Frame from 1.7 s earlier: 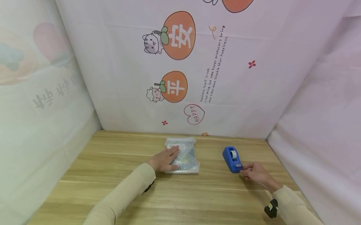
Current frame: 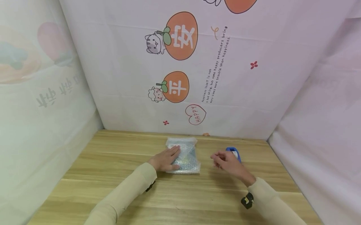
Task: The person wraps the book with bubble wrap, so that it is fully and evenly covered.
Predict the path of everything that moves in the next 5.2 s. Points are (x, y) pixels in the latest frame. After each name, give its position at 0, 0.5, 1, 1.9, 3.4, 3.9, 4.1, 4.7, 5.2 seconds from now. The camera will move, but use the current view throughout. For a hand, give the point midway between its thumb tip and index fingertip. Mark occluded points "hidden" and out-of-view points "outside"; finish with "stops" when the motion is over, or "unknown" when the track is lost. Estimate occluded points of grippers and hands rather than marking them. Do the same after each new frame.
strip of clear tape: (213, 159) (194, 154) (184, 152) (183, 157) (182, 160) hidden hidden hidden hidden
right hand: (215, 158) (196, 153) (186, 150) (186, 156) (186, 161) (186, 157) stops

